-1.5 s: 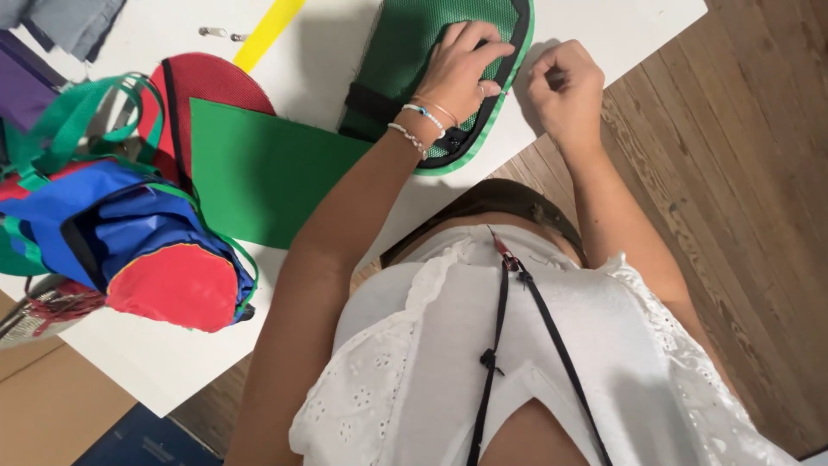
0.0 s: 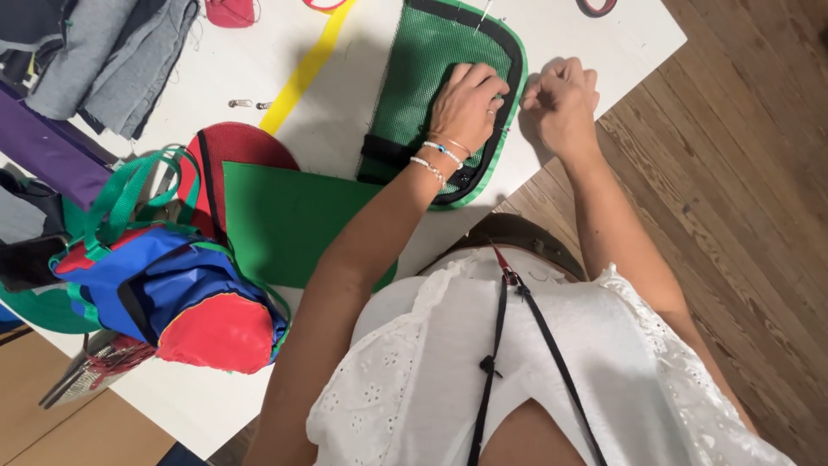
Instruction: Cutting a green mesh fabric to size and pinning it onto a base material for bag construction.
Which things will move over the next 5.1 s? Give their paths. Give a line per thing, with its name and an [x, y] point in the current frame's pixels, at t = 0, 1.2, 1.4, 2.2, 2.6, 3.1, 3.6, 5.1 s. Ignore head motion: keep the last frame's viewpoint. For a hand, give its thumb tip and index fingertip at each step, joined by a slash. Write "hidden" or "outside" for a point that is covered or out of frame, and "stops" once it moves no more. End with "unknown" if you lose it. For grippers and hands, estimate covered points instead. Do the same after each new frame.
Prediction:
straight sewing pin: hidden hidden hidden hidden [502, 150] [532, 77] [529, 72] [529, 69]
left hand: [491, 100]/[503, 97] [343, 54]/[348, 38] [215, 8]/outside [393, 68]/[396, 67] [495, 148]/[492, 140] [494, 96]/[517, 77] [509, 75]/[506, 76] [486, 87]/[512, 76]
right hand: [533, 97]/[528, 104] [568, 126]/[575, 126] [577, 154]/[577, 153] [527, 149]/[524, 141] [504, 147]/[507, 152] [544, 74]/[544, 81] [544, 70]/[544, 79] [545, 64]/[532, 70]

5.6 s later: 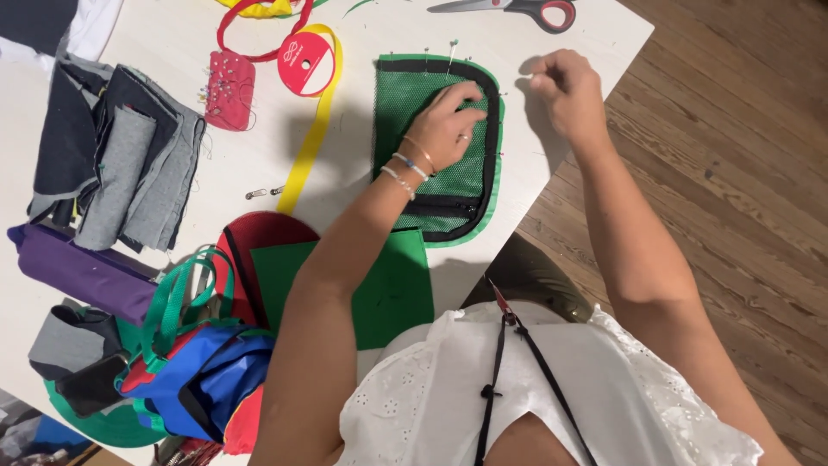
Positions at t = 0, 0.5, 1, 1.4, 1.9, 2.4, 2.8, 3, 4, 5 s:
green mesh zipper panel on green base: [436, 146] [436, 146] [436, 146] [436, 146] [436, 146] [436, 146] [436, 146] [436, 146] [418, 168] [419, 162]
red pincushion: [229, 91] [229, 91] [240, 79] [238, 86] [233, 84] [270, 113] stops
straight sewing pin: hidden hidden hidden hidden hidden hidden hidden [341, 163] [513, 133] [496, 130]
left hand: [466, 122]/[482, 116] [260, 132]/[263, 124] [205, 104]/[205, 83] [207, 110]/[202, 93] [188, 96]/[186, 102] [336, 128]/[339, 133] [336, 164]/[338, 129] [340, 161]/[330, 119] [466, 144]/[485, 130] [461, 150]/[484, 140]
right hand: [527, 81]/[530, 79] [487, 114]/[492, 102] [543, 140]/[544, 125] [610, 179]/[605, 174] [602, 177]/[598, 174] [518, 185]/[514, 181] [377, 177]/[370, 157] [339, 162]/[349, 166] [530, 127]/[532, 133] [507, 122]/[509, 128]

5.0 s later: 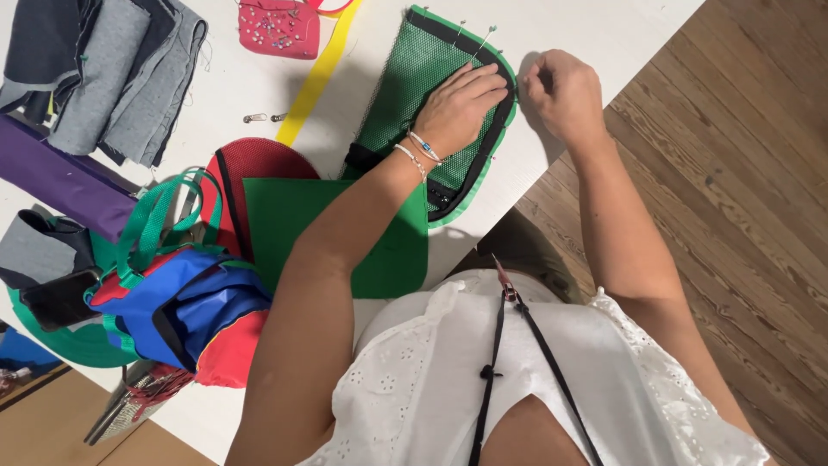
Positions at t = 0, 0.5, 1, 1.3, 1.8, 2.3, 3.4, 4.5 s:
green mesh zipper panel on green base: [433, 110] [435, 112] [436, 110] [436, 111] [437, 109] [436, 111] [435, 109] [456, 96]
left hand: [480, 101]/[507, 93] [480, 102]/[507, 92] [481, 103]/[508, 92] [481, 104]/[508, 91] [483, 105]/[508, 91] [475, 109]/[506, 96] [476, 107]/[502, 92] [463, 107]/[466, 66]
right hand: [534, 75]/[535, 83] [540, 84]/[538, 91] [537, 86]/[537, 87] [534, 86]/[537, 85] [537, 86]/[540, 92] [540, 92]/[526, 103] [511, 76]/[520, 90] [578, 72]/[570, 67]

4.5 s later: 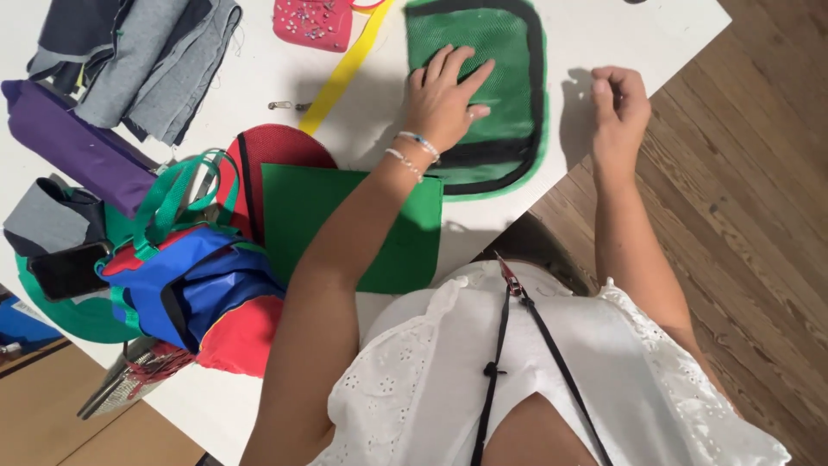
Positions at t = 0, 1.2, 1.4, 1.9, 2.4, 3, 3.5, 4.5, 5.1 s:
green mesh zipper panel on green base: [476, 97] [489, 111] [489, 111] [489, 111] [489, 111] [489, 111] [489, 105] [477, 105] [477, 104]
red pincushion: [312, 21] [312, 21] [312, 21] [307, 11] [280, 7] stops
straight sewing pin: hidden hidden hidden hidden hidden hidden [560, 173] [570, 110] [588, 96]
left hand: [481, 108]/[489, 68] [302, 26]/[292, 8] [289, 27]/outside [269, 14]/[272, 6] outside/[415, 3] [551, 3]/[532, 16] [559, 157]/[541, 168] [518, 124]/[550, 104] [514, 121]/[548, 106]
right hand: [600, 79]/[592, 74] [643, 162]/[646, 156] [645, 166]/[646, 161] [648, 162]/[645, 161] [645, 157]/[642, 154] [672, 205]/[671, 202] [568, 169]/[571, 180] [578, 112]/[584, 115] [594, 95]/[594, 96]

